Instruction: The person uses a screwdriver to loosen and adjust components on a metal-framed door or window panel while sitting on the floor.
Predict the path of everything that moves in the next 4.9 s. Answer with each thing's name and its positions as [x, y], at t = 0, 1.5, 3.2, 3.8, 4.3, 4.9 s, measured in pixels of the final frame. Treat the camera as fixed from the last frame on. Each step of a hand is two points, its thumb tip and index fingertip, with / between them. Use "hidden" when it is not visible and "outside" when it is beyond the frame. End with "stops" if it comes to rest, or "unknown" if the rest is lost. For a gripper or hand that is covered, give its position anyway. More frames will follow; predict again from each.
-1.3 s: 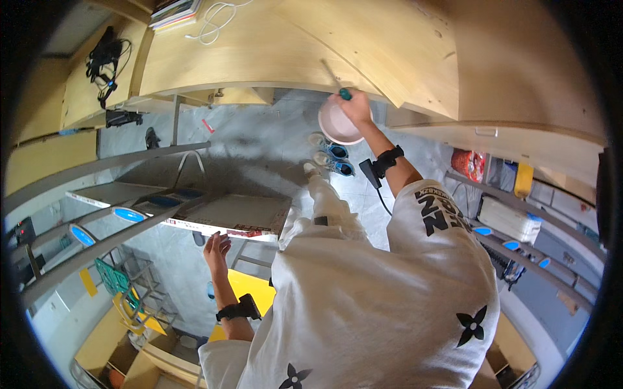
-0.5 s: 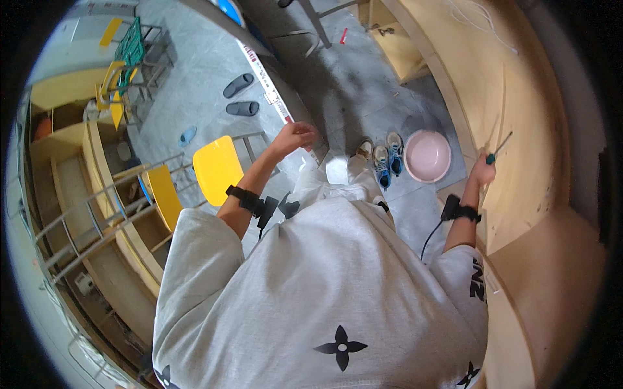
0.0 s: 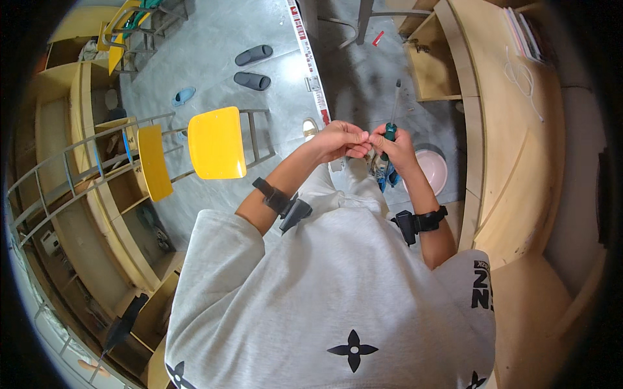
green-handled screwdriver: [391, 123] [344, 120] [340, 96] [330, 84] [338, 91] [336, 89]
left hand: [366, 132]/[368, 138] [324, 98]/[329, 98] [334, 102]/[340, 97] [333, 86]/[339, 84] [337, 89]/[342, 88] [335, 82]/[343, 81]
right hand: [371, 135]/[372, 138] [347, 130]/[351, 126] [338, 97]/[331, 92] [330, 81]/[327, 69] [336, 87]/[346, 82] [329, 90]/[338, 89]

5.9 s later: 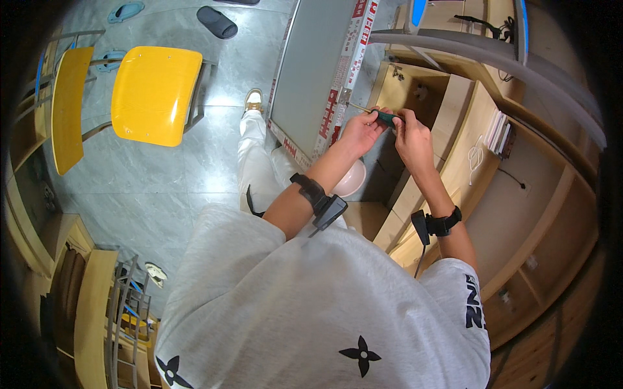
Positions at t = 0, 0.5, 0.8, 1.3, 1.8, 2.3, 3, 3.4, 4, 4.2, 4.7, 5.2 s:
green-handled screwdriver: [376, 115] [377, 113] [376, 113] [390, 170] [409, 224] [412, 200] [396, 175] [369, 158] [371, 149] [368, 140] [378, 116] [372, 107]
left hand: [374, 108]/[379, 107] [373, 103]/[379, 107] [370, 102]/[373, 109] [396, 163]/[389, 162] [378, 170]/[374, 171] [384, 184]/[380, 183] [381, 180]/[379, 182] [353, 111]/[358, 112] [346, 106]/[350, 108] [339, 101]/[343, 103] [342, 97]/[346, 95] [341, 96]/[343, 92]
right hand: [397, 126]/[401, 112] [394, 113]/[399, 108] [393, 107]/[398, 114] [387, 172]/[387, 170] [406, 218]/[403, 221] [408, 195]/[405, 197] [383, 181]/[384, 170] [370, 173]/[367, 151] [378, 153]/[368, 143] [373, 154]/[376, 142] [385, 140]/[390, 126] [383, 128]/[384, 113]

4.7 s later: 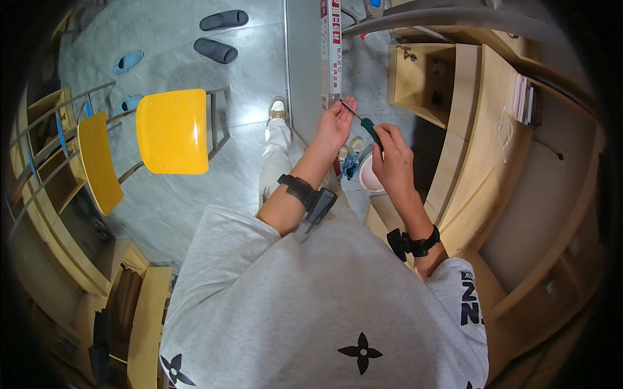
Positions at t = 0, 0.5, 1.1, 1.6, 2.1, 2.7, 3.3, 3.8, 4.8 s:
green-handled screwdriver: [364, 121] [357, 112] [354, 114] [351, 119] [350, 127] [354, 134] [357, 113] stops
left hand: [338, 102]/[342, 99] [337, 101]/[339, 96] [344, 107]/[352, 104] [345, 112]/[354, 108] [346, 116]/[351, 116] [348, 120]/[353, 121] [353, 108]/[356, 103] [354, 101]/[360, 99] [348, 102]/[359, 102]
right hand: [378, 143]/[378, 127] [373, 131]/[370, 115] [369, 135]/[360, 121] [367, 145]/[356, 131] [362, 157]/[353, 142] [367, 164]/[356, 149] [374, 131]/[372, 113] [376, 117]/[374, 99] [365, 118]/[365, 105]

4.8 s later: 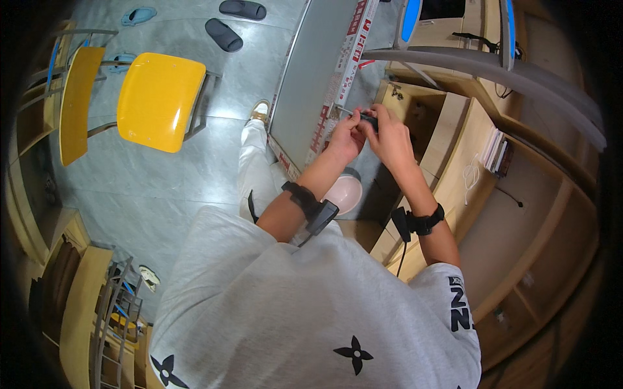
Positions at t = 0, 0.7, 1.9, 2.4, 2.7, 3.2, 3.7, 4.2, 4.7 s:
green-handled screwdriver: [360, 116] [359, 114] [314, 135] [310, 135] [312, 135] [303, 111] [309, 99] [302, 96] [336, 138]
left hand: [353, 106]/[361, 109] [355, 110]/[360, 109] [319, 138]/[318, 139] [316, 134]/[315, 139] [316, 137]/[315, 141] [318, 117]/[312, 117] [322, 106]/[318, 103] [317, 107]/[309, 100] [338, 124]/[342, 131]
right hand: [371, 119]/[374, 109] [371, 122]/[376, 110] [357, 197]/[359, 195] [361, 197]/[361, 194] [363, 195]/[363, 193] [361, 194]/[361, 191] [361, 195]/[362, 192] [363, 194]/[362, 192] [339, 161]/[348, 147]

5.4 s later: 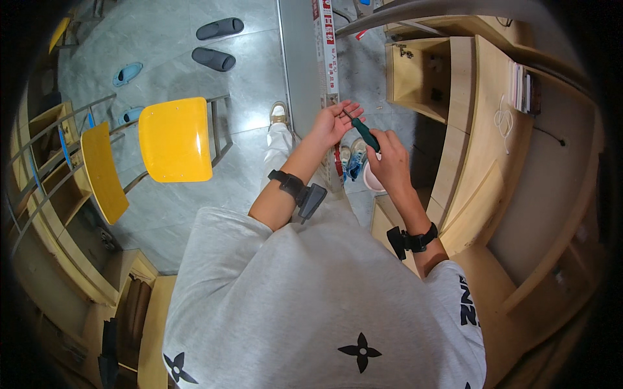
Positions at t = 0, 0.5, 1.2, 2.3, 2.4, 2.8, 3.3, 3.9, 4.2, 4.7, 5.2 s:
green-handled screwdriver: [354, 122] [353, 107] [358, 108] [357, 104] [357, 105] [357, 107] [357, 107] [353, 105] [355, 105] [356, 122] [353, 124]
right hand: [372, 146]/[374, 130] [376, 127]/[364, 108] [370, 121]/[374, 108] [375, 121]/[367, 102] [376, 119]/[373, 102] [374, 114]/[379, 107] [367, 113]/[375, 105] [371, 119]/[362, 100] [362, 116]/[368, 99] [370, 137]/[374, 118] [369, 142]/[369, 128]

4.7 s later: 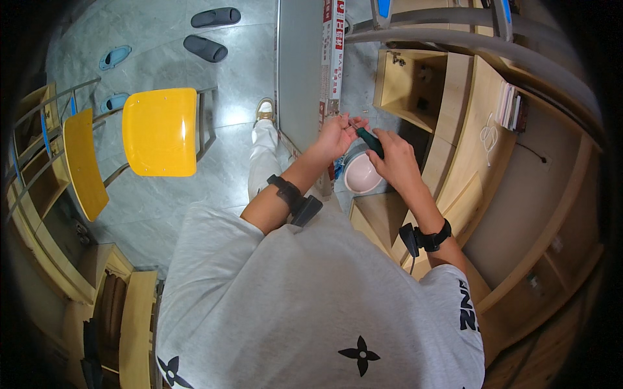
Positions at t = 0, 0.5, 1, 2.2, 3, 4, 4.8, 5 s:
green-handled screwdriver: [359, 131] [355, 132] [355, 125] [355, 167] [403, 238] [408, 236] [306, 213] [287, 198]
left hand: [348, 113]/[351, 112] [342, 117]/[345, 116] [339, 115]/[344, 111] [358, 145]/[358, 144] [345, 175]/[343, 175] [336, 183]/[334, 182] [299, 216]/[296, 210] [272, 201]/[270, 199]
right hand: [371, 147]/[377, 130] [369, 152]/[370, 137] [376, 143]/[365, 128] [355, 185]/[354, 179] [404, 235]/[400, 237] [407, 238]/[406, 238] [298, 215]/[298, 211] [275, 202]/[275, 198]

